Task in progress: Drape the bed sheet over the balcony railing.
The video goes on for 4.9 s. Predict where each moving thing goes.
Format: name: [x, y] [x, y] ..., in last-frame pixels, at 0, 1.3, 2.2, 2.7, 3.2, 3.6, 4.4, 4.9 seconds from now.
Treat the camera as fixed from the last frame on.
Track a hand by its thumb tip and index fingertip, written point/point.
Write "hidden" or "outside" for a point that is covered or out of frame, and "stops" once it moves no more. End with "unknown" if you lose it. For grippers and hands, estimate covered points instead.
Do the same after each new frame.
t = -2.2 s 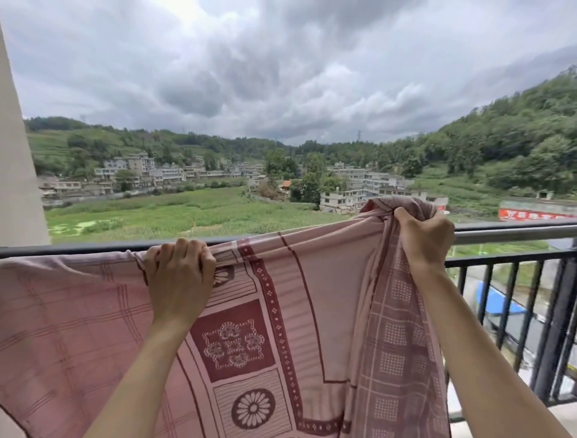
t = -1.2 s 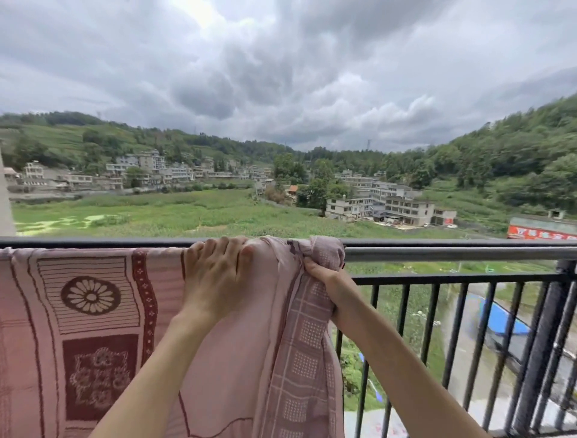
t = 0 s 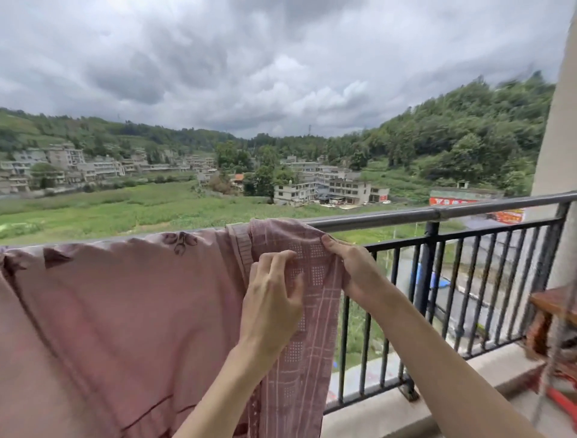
pink patterned bed sheet: [162, 330] [458, 245] [537, 238] [530, 240] [546, 258] [552, 264] [559, 260] [560, 266]
left hand: [301, 275]/[294, 251] [547, 203]/[546, 200] outside outside outside outside outside outside
right hand: [320, 239]/[306, 244] [541, 190]/[543, 182] outside outside outside outside outside/[572, 178] outside

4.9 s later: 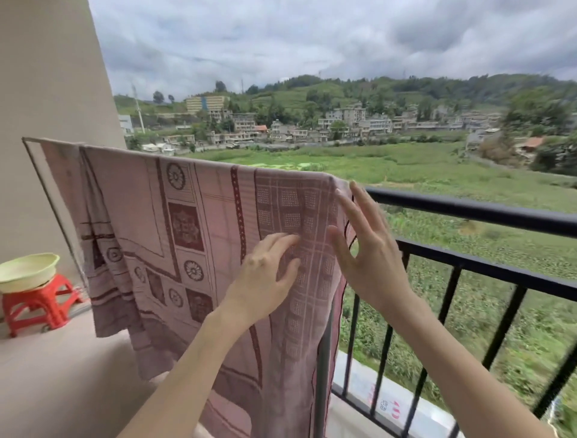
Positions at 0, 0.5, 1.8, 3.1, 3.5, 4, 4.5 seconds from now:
pink patterned bed sheet: [198, 266] [198, 266] [134, 204] [122, 194] [122, 193] [124, 197] [125, 197]
left hand: [299, 256]/[301, 232] [72, 251]/[61, 215] [37, 168]/[48, 159] [73, 144]/[72, 144] [64, 148]/[69, 142] [74, 142]/[74, 142] [77, 149]/[84, 142]
right hand: [327, 222]/[337, 187] [81, 258]/[92, 221] [72, 146]/[79, 140] [82, 142]/[93, 148] [83, 143]/[94, 150] [82, 143]/[94, 150] [90, 147]/[97, 151]

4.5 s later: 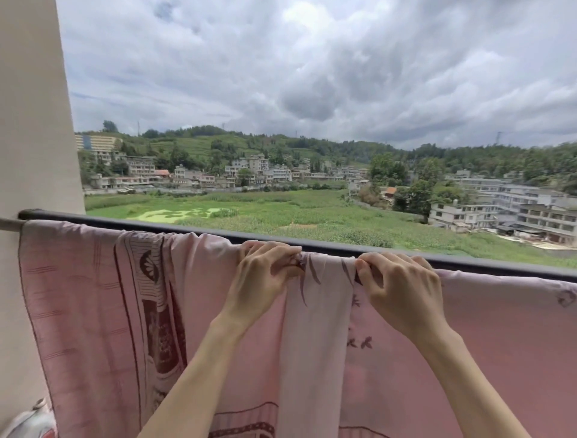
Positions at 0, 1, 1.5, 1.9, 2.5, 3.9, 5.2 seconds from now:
pink patterned bed sheet: [302, 348] [314, 345] [273, 334] [223, 322] [195, 306] [363, 314] [318, 283]
left hand: [307, 270]/[305, 247] [286, 262]/[291, 250] [244, 272]/[249, 252] [165, 254]/[172, 232] [130, 238]/[131, 239] [262, 231]/[266, 235] [241, 210]/[246, 212]
right hand: [363, 265]/[361, 271] [355, 274]/[361, 262] [289, 278]/[300, 262] [195, 259]/[208, 239] [205, 248]/[226, 243] [296, 252]/[319, 234] [282, 229]/[286, 221]

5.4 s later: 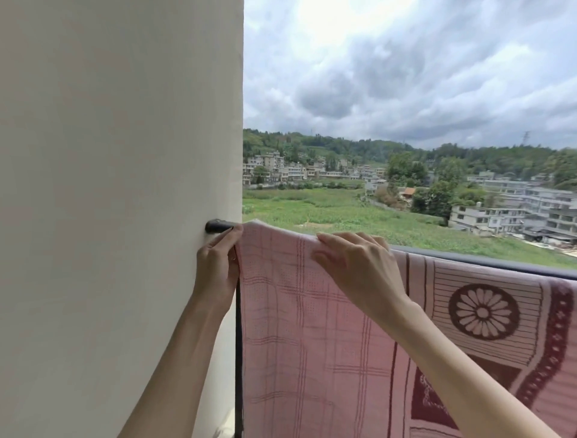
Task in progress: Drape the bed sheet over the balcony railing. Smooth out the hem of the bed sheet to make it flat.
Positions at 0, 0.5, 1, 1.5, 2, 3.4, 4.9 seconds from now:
pink patterned bed sheet: [388, 343] [505, 422] [548, 418] outside outside outside outside
left hand: [240, 229]/[252, 226] [334, 352]/[336, 342] [389, 401]/[384, 412] outside [408, 284]/[406, 304] outside outside
right hand: [313, 253]/[318, 241] [364, 387]/[362, 354] outside outside [569, 357]/[548, 338] outside outside

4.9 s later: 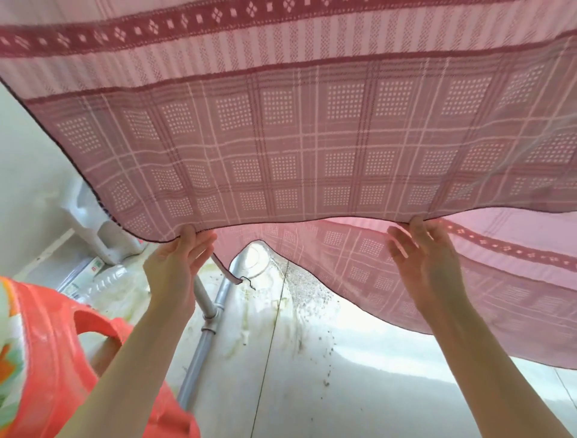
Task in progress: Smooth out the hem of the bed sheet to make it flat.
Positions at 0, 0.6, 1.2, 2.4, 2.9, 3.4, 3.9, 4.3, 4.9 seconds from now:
pink patterned bed sheet: [316, 126] [317, 141] [335, 132] [284, 139] [265, 159] [266, 171] [266, 180] [268, 173] [275, 153]
left hand: [191, 224]/[204, 228] [214, 258]/[212, 256] [248, 282]/[246, 289] [137, 260]/[136, 286] [148, 281]/[152, 278] [164, 288]/[173, 282] [175, 299]/[179, 297] [137, 289]/[149, 309] [126, 269]/[141, 281]
right hand: [410, 217]/[415, 229] [401, 273]/[407, 282] [197, 276]/[227, 232] [228, 246]/[223, 231] [209, 279]/[190, 250] [174, 279]/[164, 255] [193, 285]/[161, 276] [209, 291]/[212, 300] [268, 255]/[258, 269]

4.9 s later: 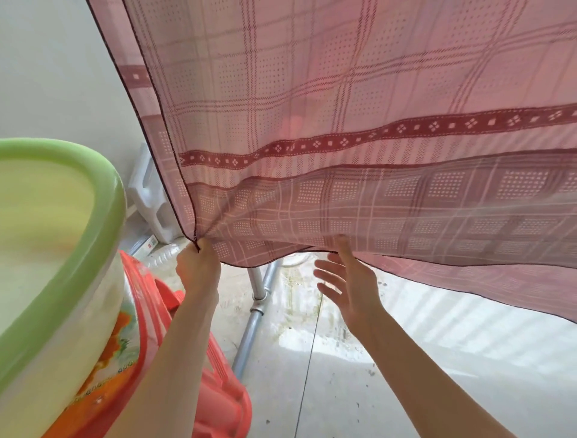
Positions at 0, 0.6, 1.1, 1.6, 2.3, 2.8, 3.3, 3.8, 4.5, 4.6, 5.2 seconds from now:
pink patterned bed sheet: [352, 135] [354, 129] [342, 137] [351, 123] [346, 126] [342, 134] [334, 166] [335, 164] [335, 167] stops
left hand: [196, 242]/[210, 254] [199, 229]/[210, 231] [168, 219]/[189, 226] [185, 214]/[198, 217] [196, 225]/[205, 216] [192, 235]/[210, 225] [210, 255]/[222, 250] [212, 262]/[213, 254] [194, 246]/[203, 249] [197, 244]/[207, 247] [221, 250]/[223, 251]
right hand: [339, 237]/[325, 252] [393, 232]/[393, 229] [353, 257]/[352, 255] [389, 224]/[384, 218] [407, 241]/[403, 233] [352, 244]/[351, 237] [236, 269]/[240, 266] [255, 250]/[254, 249] [268, 267]/[265, 264] [276, 263]/[275, 256] [285, 249]/[287, 242]

